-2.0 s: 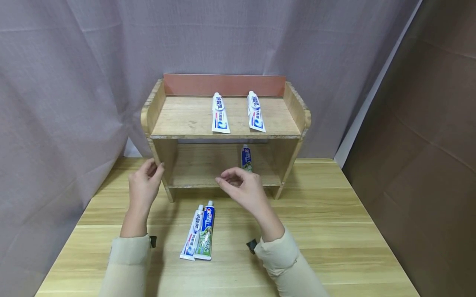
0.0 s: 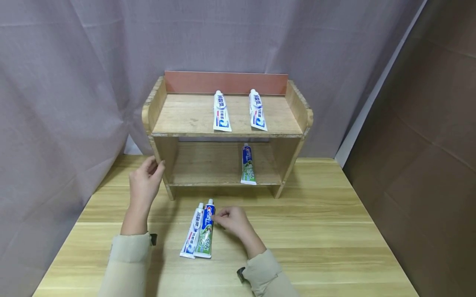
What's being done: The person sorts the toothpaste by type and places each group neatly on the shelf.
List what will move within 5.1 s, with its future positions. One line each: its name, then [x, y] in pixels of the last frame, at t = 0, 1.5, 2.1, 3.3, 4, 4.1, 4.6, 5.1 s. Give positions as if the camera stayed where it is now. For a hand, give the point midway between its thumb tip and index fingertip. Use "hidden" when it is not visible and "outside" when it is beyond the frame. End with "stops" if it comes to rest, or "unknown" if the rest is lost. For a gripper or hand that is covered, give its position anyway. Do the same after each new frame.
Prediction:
blue and green toothpaste tube: [206, 230] [207, 230] [211, 228] [212, 228] [213, 229] [213, 229] [214, 228] [215, 225]
right hand: [222, 217] [218, 226] [221, 225] [223, 225] [222, 226] [222, 226] [222, 226] [223, 222]

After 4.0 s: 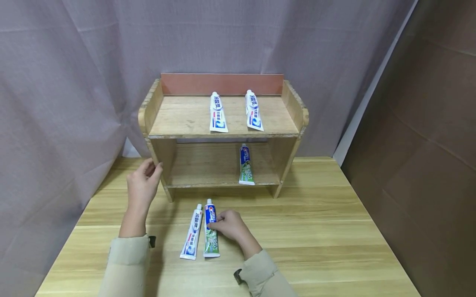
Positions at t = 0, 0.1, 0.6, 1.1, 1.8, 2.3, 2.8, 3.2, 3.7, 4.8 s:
blue and green toothpaste tube: [211, 229] [211, 229] [213, 229] [213, 225] [215, 219] [214, 216] [214, 206] [215, 190] [217, 177] [220, 165]
right hand: [221, 226] [221, 226] [221, 226] [222, 223] [223, 215] [222, 212] [222, 203] [224, 186] [226, 176] [229, 161]

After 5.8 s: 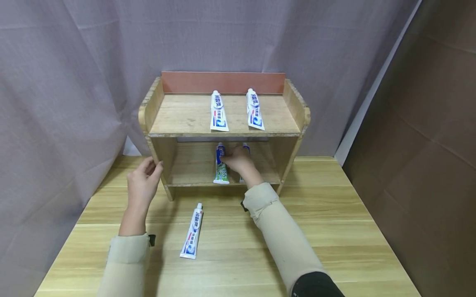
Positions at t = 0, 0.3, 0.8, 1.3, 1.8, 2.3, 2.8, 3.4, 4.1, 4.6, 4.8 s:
right hand: [231, 161] [232, 161] [232, 162] [232, 163] [231, 161] [229, 166] [224, 179] [216, 193] [206, 220] [206, 229] [205, 228]

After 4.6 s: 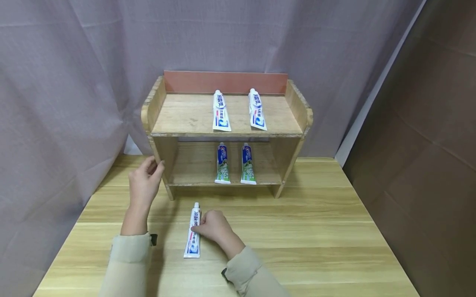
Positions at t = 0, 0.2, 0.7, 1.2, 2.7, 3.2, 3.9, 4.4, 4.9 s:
white toothpaste tube: [194, 231] [194, 231] [197, 233] [198, 233] [201, 223] [204, 209] [194, 175] [193, 134] [190, 103]
right hand: [206, 228] [206, 228] [208, 230] [207, 228] [210, 218] [213, 205] [205, 172] [204, 131] [200, 102]

